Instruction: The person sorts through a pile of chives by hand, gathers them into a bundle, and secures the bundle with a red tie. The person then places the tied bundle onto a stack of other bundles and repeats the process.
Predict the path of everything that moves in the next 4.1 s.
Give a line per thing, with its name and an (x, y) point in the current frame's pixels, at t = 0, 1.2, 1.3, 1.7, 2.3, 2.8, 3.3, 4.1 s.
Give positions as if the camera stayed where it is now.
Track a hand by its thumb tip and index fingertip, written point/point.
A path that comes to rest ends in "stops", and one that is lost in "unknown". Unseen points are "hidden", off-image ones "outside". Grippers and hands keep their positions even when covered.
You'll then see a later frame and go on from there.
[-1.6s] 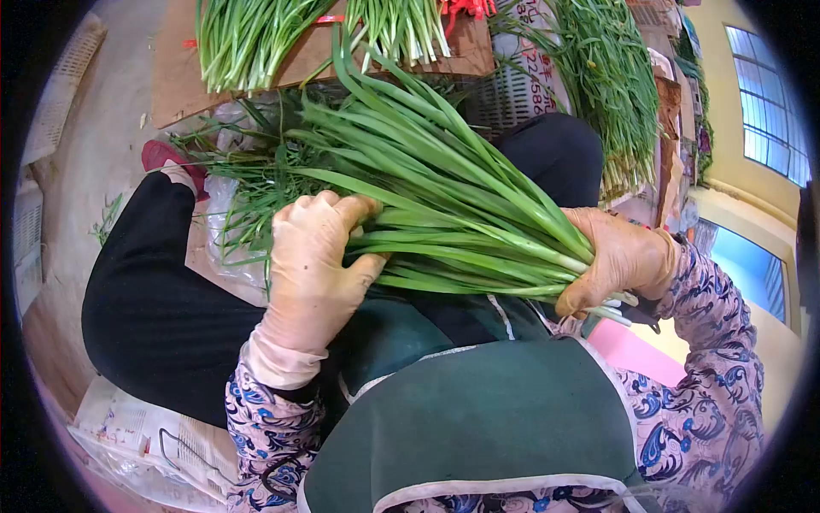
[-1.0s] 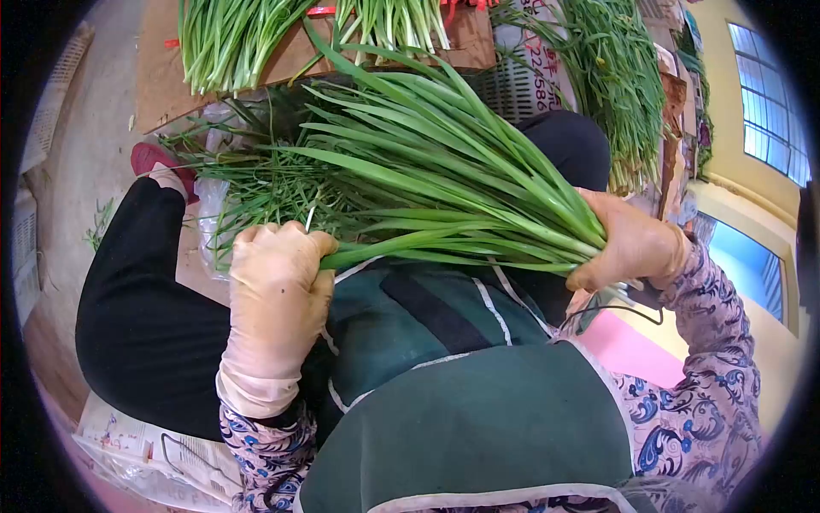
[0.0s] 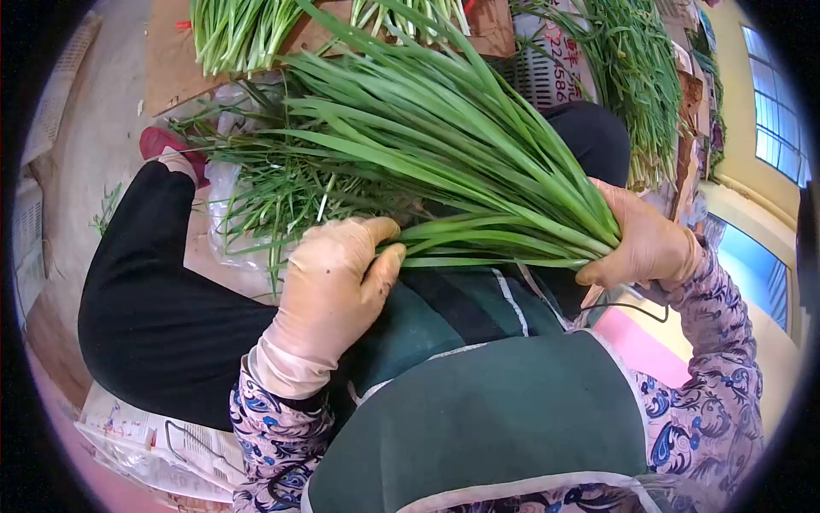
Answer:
bunch of green chives: (480, 167) (468, 165) (468, 162) (459, 162) (438, 163) (423, 176) (418, 175) (496, 129)
left hand: (393, 249)/(392, 231) (391, 231)/(377, 209) (393, 234)/(373, 202) (386, 251)/(373, 221) (383, 244)/(378, 237) (376, 233)/(382, 231) (347, 222)/(352, 209) (271, 196)/(270, 208)
right hand: (580, 283)/(555, 208) (572, 281)/(543, 210) (567, 281)/(535, 208) (555, 275)/(531, 203) (541, 277)/(516, 195) (526, 277)/(507, 202) (524, 275)/(507, 205) (610, 280)/(568, 198)

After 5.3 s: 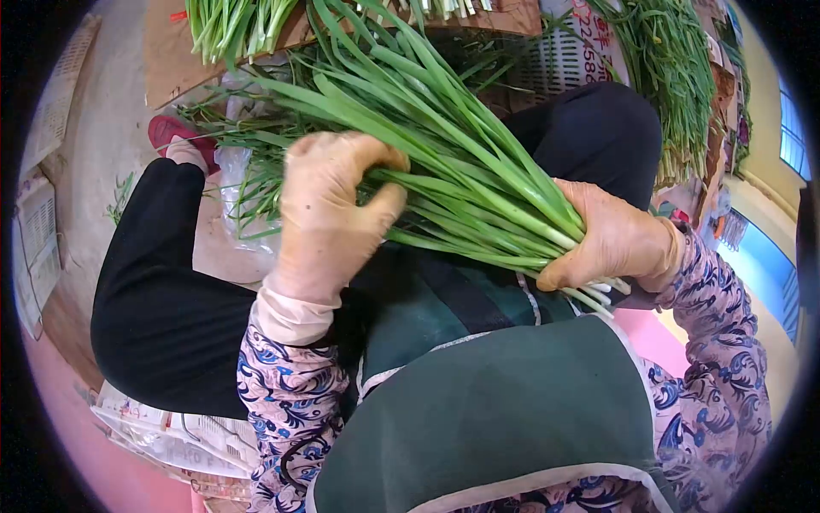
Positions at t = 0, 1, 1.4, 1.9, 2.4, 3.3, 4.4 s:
bunch of green chives: (455, 160) (453, 167) (444, 171) (441, 162) (424, 161) (471, 122) (412, 136)
left hand: (388, 186)/(394, 166) (299, 185)/(324, 187) (487, 256)/(489, 274) (489, 268)/(498, 255) (473, 242)/(481, 226) (413, 196)/(410, 205) (402, 171)/(427, 153)
right hand: (541, 288)/(504, 219) (569, 303)/(518, 253) (540, 283)/(505, 264) (507, 295)/(505, 222) (472, 283)/(460, 248) (549, 224)/(512, 207) (469, 214)/(438, 210)

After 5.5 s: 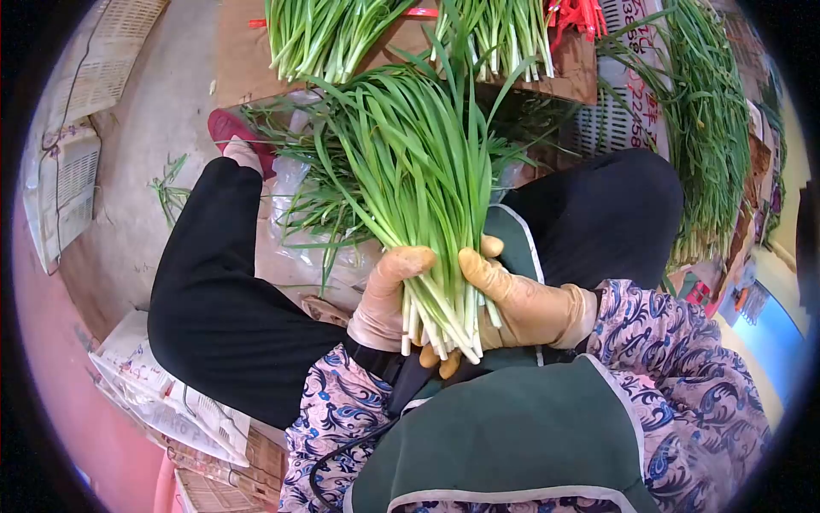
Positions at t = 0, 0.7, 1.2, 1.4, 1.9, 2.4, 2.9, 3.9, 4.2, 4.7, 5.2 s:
bunch of green chives: (420, 199) (384, 304) (385, 297) (392, 283) (401, 266) (377, 265) (361, 285) (366, 271) (363, 272) (367, 274) (366, 281)
left hand: (418, 249)/(474, 224) (432, 374)/(430, 327) (423, 358)/(425, 329) (423, 354)/(429, 318) (433, 338)/(437, 311) (397, 330)/(415, 309) (407, 356)/(411, 316) (373, 327)/(402, 318) (361, 337)/(396, 323) (373, 337)/(404, 310) (349, 349)/(399, 308)
right hand: (465, 249)/(409, 314) (412, 243)/(402, 206) (392, 229)/(397, 209) (390, 236)/(399, 224) (395, 130)/(407, 130) (531, 233)/(526, 222) (398, 294)/(401, 264) (521, 129)/(519, 127) (481, 196)/(463, 195) (401, 257)/(409, 218) (505, 122)/(503, 119)

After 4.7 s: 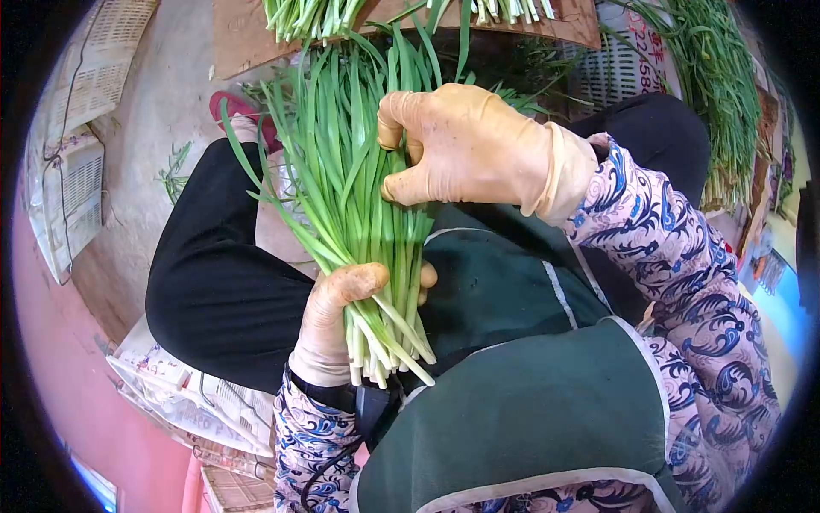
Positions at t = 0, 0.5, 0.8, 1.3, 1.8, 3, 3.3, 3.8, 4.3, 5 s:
bunch of green chives: (363, 199) (359, 197) (326, 194) (401, 119) (392, 110) (548, 94) (554, 127) (635, 159) (755, 137) hidden
left hand: (371, 264)/(409, 246) (339, 272)/(402, 236) (303, 263)/(376, 213) (434, 151)/(460, 137) (449, 157)/(469, 140) (427, 222)/(421, 209) (394, 215)/(388, 177) (300, 175)/(274, 130) (294, 149)/(273, 113) (254, 53)/(235, 41)
right hand: (399, 180)/(405, 142) (498, 55)/(495, 53) (501, 90)/(526, 80) (455, 243)/(435, 170) (464, 218)/(456, 143) (675, 171)/(636, 64) (704, 236)/(684, 129) (766, 274)/(751, 179) unknown

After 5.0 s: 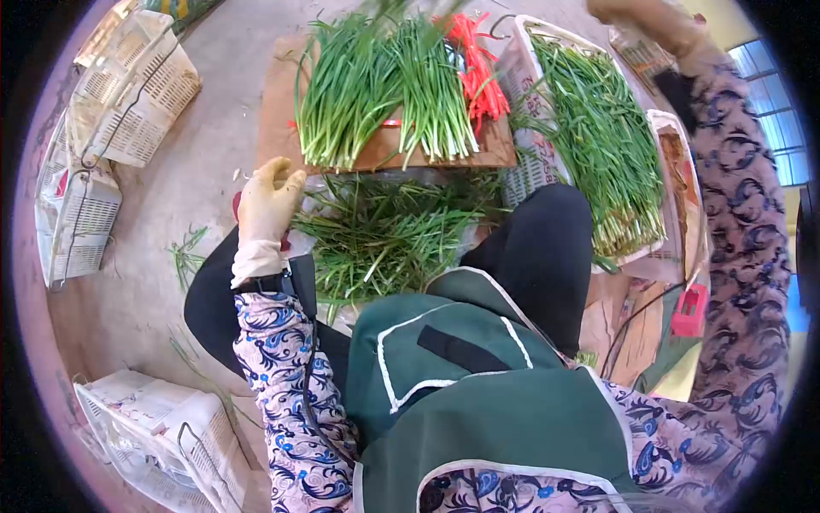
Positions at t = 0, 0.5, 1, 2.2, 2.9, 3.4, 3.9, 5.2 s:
bunch of green chives: (410, 10) (349, 74) (345, 75) (345, 95) (346, 101) (344, 99) (343, 103) (345, 109)
left hand: (299, 174)/(285, 163) (301, 123)/(297, 131) (352, 119)/(310, 106) (357, 133)/(311, 108) (341, 123)/(323, 114) (348, 124)/(314, 111) (339, 123)/(321, 116) (351, 129)/(308, 108)
right hand: (596, 11)/outside (326, 129)/(369, 115) (328, 113)/(336, 119) (374, 131)/(380, 137) (351, 129)/(363, 134) (341, 144)/(354, 145) (346, 140)/(355, 151) (336, 159)/(344, 171)

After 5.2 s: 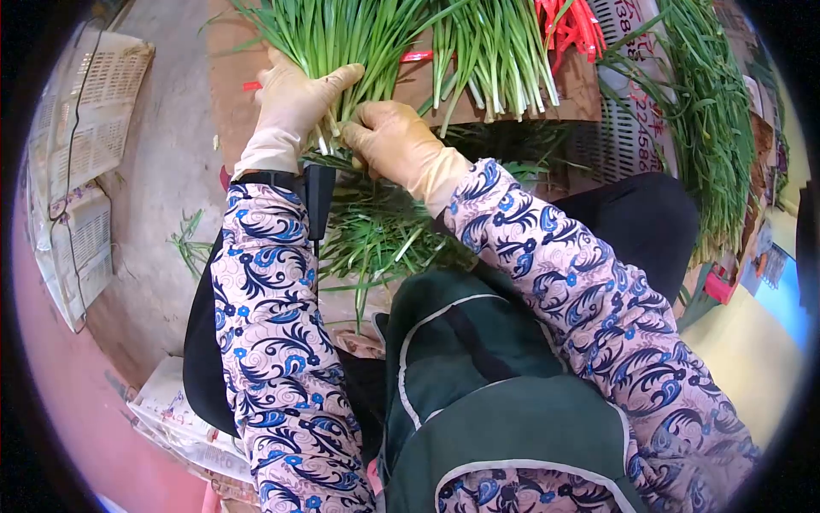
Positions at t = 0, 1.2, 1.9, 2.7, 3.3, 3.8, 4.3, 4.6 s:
red tie strip: (415, 56) (415, 56) (415, 56) (404, 69) (376, 75) (404, 63) (410, 77) (410, 72)
left hand: (355, 73)/(281, 48) (355, 74)/(270, 50) (360, 93)/(275, 52) stops
right hand: (338, 131)/(354, 140) (402, 98)/(410, 95) (410, 57)/(411, 47) (429, 79)/(427, 65) (383, 95)/(390, 78) (455, 66)/(455, 59) (453, 87)/(462, 89) (450, 87)/(461, 100)

